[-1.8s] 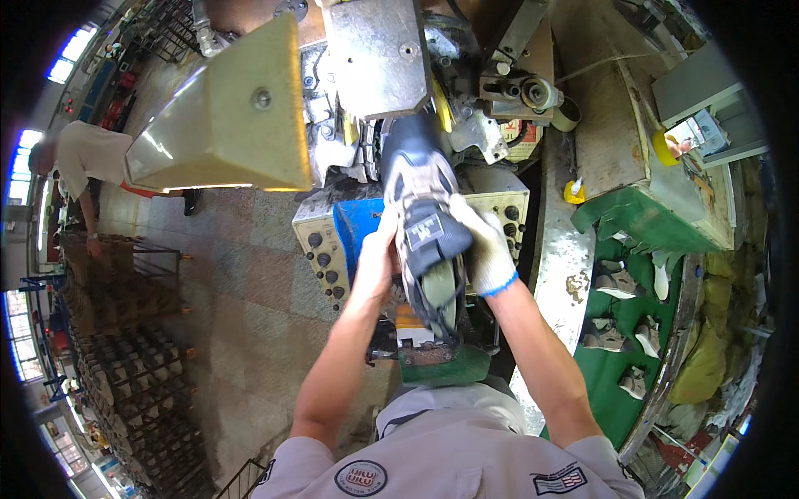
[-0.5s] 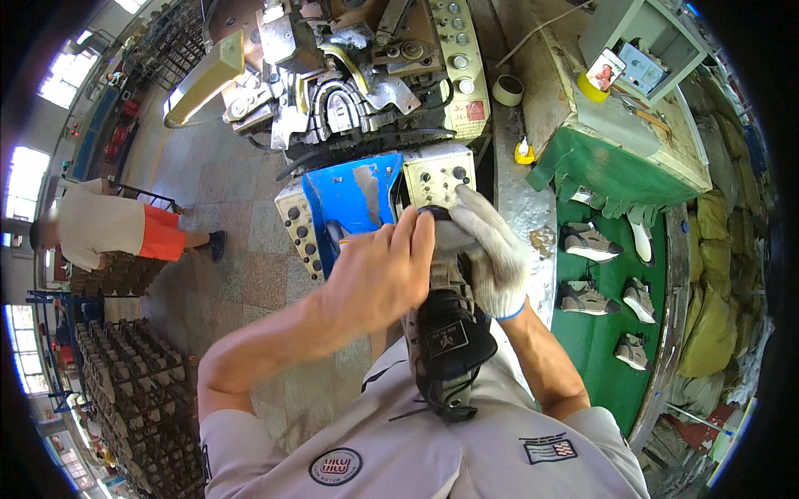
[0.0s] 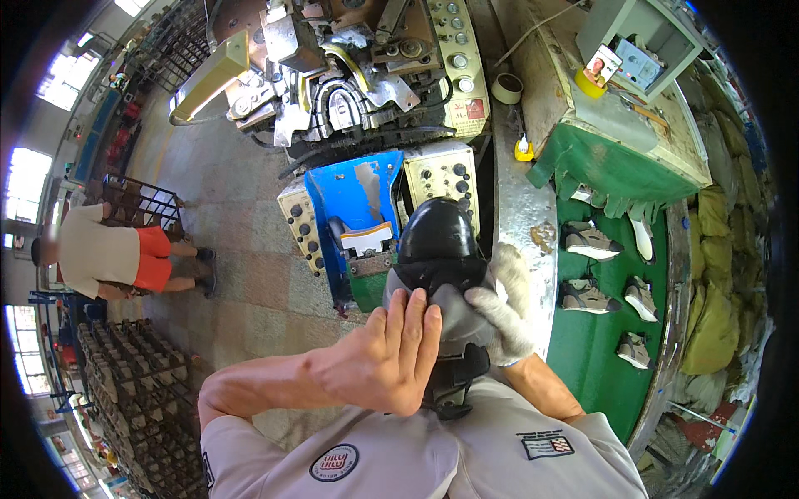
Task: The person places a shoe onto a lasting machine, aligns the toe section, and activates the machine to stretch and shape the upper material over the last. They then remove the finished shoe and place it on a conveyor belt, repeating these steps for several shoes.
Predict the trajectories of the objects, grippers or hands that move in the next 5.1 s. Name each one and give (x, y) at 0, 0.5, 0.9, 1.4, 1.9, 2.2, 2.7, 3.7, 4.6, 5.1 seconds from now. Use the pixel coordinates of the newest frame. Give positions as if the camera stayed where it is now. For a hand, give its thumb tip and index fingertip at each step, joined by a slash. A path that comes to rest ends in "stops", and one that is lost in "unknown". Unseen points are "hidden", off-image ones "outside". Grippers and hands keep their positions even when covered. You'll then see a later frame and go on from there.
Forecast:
gray-brown shoe with black toe: (439, 306) (429, 303) (426, 300) (427, 290) (418, 293) (420, 295) (422, 298) (431, 282) (387, 202) (359, 167)
glossy black toe cap: (437, 228) (414, 223) (406, 218) (368, 183) (392, 211) (394, 216) (397, 228) hidden hidden hidden
left hand: (408, 342)/(425, 309) (378, 243)/(387, 205) (429, 218)/(432, 207) (368, 156)/(391, 151) (408, 200)/(419, 202) (411, 209)/(417, 210) (387, 174)/(423, 189) (382, 212)/(386, 197) (339, 179)/(344, 174) (323, 150)/(320, 146)
right hand: (470, 312)/(480, 280) (396, 310)/(399, 260) (418, 283)/(403, 253) (418, 264)/(399, 242) (411, 255)/(392, 244) (413, 256)/(390, 243) (450, 245)/(431, 214) (418, 192)/(413, 181) (407, 180)/(392, 185) (376, 138)/(366, 140)

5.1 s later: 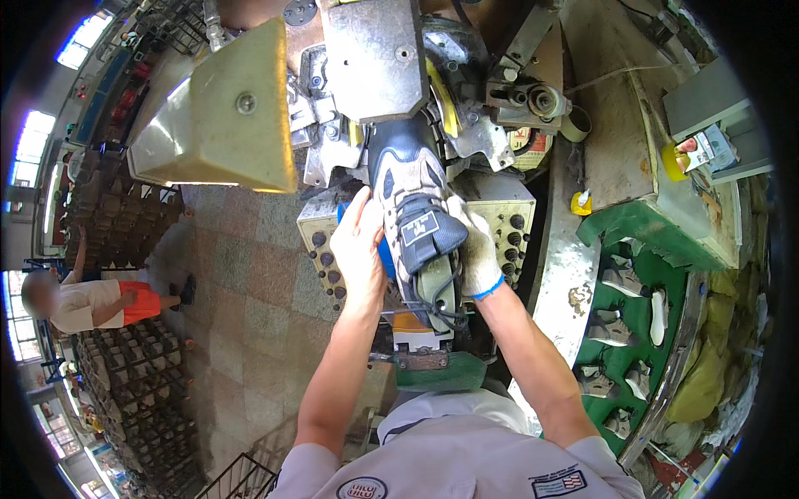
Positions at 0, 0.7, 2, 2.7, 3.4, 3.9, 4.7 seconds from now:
gray-brown shoe with black toe: (416, 222) (413, 219) (415, 215) (440, 207) (510, 367) (595, 428) (590, 468)
left hand: (378, 208)/(369, 191) (371, 199)/(406, 212) (373, 196)/(404, 210) (408, 298)/(382, 294) (468, 393)/(456, 351) (594, 385)/(588, 369) (567, 364)/(562, 352)
right hand: (451, 200)/(432, 193) (446, 195)/(428, 199) (448, 194)/(433, 208) (538, 300)/(534, 287) (558, 368)/(542, 305) (605, 409)/(608, 384) (590, 405)/(592, 388)

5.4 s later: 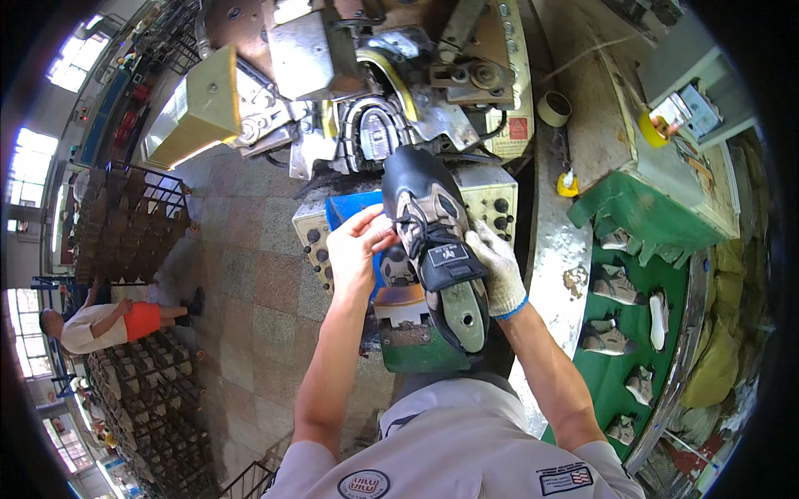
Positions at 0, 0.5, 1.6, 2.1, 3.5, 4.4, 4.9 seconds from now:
gray-brown shoe with black toe: (434, 247) (387, 193) (387, 203) (393, 204) (578, 381) (579, 430) (579, 434)
gray-brown shoe with black toe: (621, 429) (621, 429) (621, 429) (621, 429) (621, 429) (621, 429) (612, 445)
left hand: (387, 223)/(383, 208) (346, 184)/(343, 167) (365, 199)/(380, 201) (383, 276)/(367, 271) (565, 353)/(558, 329) (586, 381)/(576, 374) (541, 356)/(529, 357)
right hand: (470, 235)/(457, 218) (417, 178)/(405, 165) (413, 181)/(401, 184) (490, 220)/(480, 206) (616, 375)/(591, 313) (602, 405)/(596, 414) (611, 443)/(608, 441)

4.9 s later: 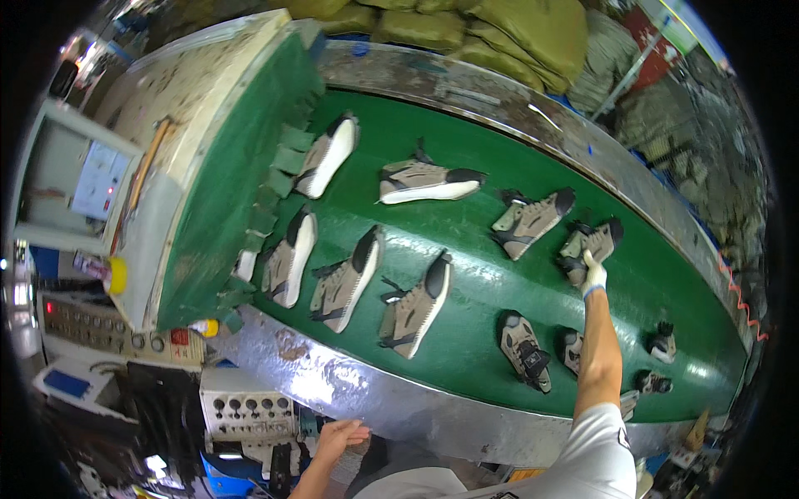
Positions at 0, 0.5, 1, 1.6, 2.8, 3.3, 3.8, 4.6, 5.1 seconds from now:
gray-brown shoe with black toe: (589, 249) (323, 426) outside outside outside outside outside outside (312, 490)
dark gray laced shoe: outside outside outside outside outside outside (283, 475) hidden hidden
left hand: (356, 421)/(361, 425) (265, 448)/(273, 426) outside/(207, 495) outside outside/(208, 493) outside (293, 479)/(291, 479) outside (251, 494)/(257, 471)
right hand: (586, 249)/(583, 247) (344, 411)/(323, 412) outside/(205, 490) (183, 497)/(180, 486) (191, 488)/(198, 491) (193, 477)/(198, 461) (218, 480)/(218, 463) outside outside/(251, 470)

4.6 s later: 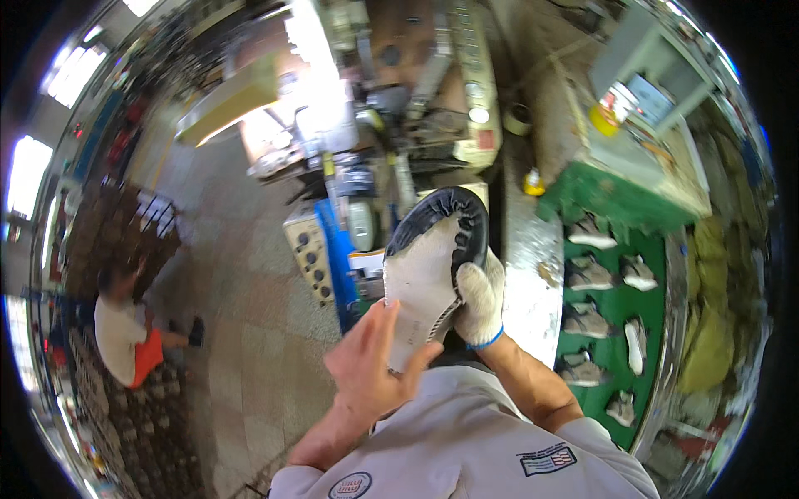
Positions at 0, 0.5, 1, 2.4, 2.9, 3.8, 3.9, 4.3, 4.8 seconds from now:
gray-brown shoe with black toe: (431, 274) (545, 352) (568, 430) hidden hidden hidden hidden hidden hidden
gray-brown shoe with black toe: (582, 371) (582, 371) (582, 371) (397, 231) (367, 194) (376, 205) (376, 204) (377, 199) (388, 196)
left hand: (419, 343)/(382, 298) (596, 321)/(594, 315) (570, 358)/(557, 353) (363, 206)/(355, 195) (342, 185)/(345, 180) (346, 196)/(363, 209) (346, 195)/(363, 207) (339, 205)/(353, 208) (387, 297)/(370, 300)
right hand: (459, 271)/(445, 229) (585, 343)/(586, 308) (589, 398)/(588, 407) (419, 201)/(407, 197) (387, 164)/(376, 164) (390, 173)/(379, 184) (391, 173)/(380, 185) (408, 172)/(397, 191) (507, 253)/(490, 247)

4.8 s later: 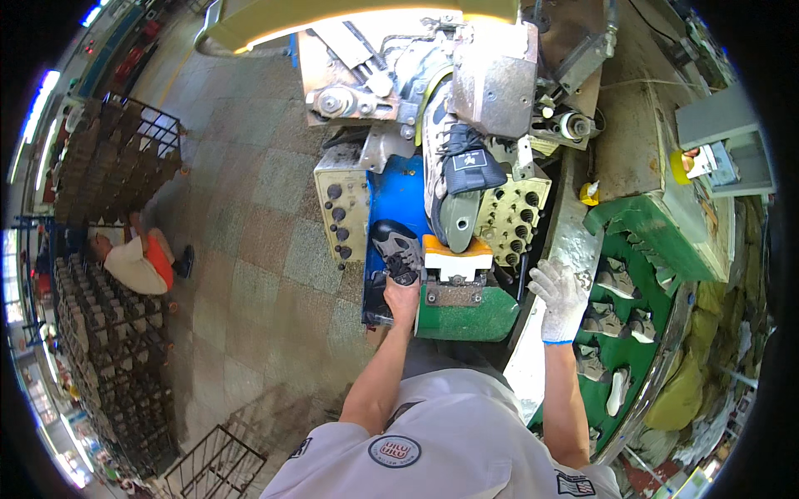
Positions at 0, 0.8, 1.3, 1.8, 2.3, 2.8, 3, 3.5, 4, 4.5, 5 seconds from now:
gray-brown shoe with black toe: (457, 168) (532, 341) (582, 391) (574, 416) (569, 418) (569, 418) (569, 418) (569, 418) (569, 418) (569, 418) hidden
gray-brown shoe with black toe: (588, 363) (588, 363) (588, 363) (588, 363) (598, 362) (540, 275) (488, 224) (446, 163) (441, 162) (444, 162) (444, 168)
dark gray laced shoe: (397, 251) hidden hidden hidden hidden hidden hidden hidden hidden (389, 230) hidden
left hand: (418, 275)/(397, 272) (491, 326)/(480, 299) (622, 368)/(617, 369) (577, 360)/(566, 352) (574, 334)/(567, 327) (509, 224)/(506, 217) (448, 184)/(443, 164) (404, 140)/(396, 119) (400, 156)/(430, 166) (408, 171)/(435, 167) (410, 165)/(442, 171)
right hand: (573, 274)/(555, 260) (623, 348)/(586, 281) (624, 383)/(625, 357) (585, 382)/(581, 396) (593, 381)/(595, 359) (584, 286)/(564, 248) (528, 227)/(531, 196) (481, 160)/(483, 138) (471, 161)/(481, 143) (476, 158)/(471, 149) (476, 162)/(461, 159)

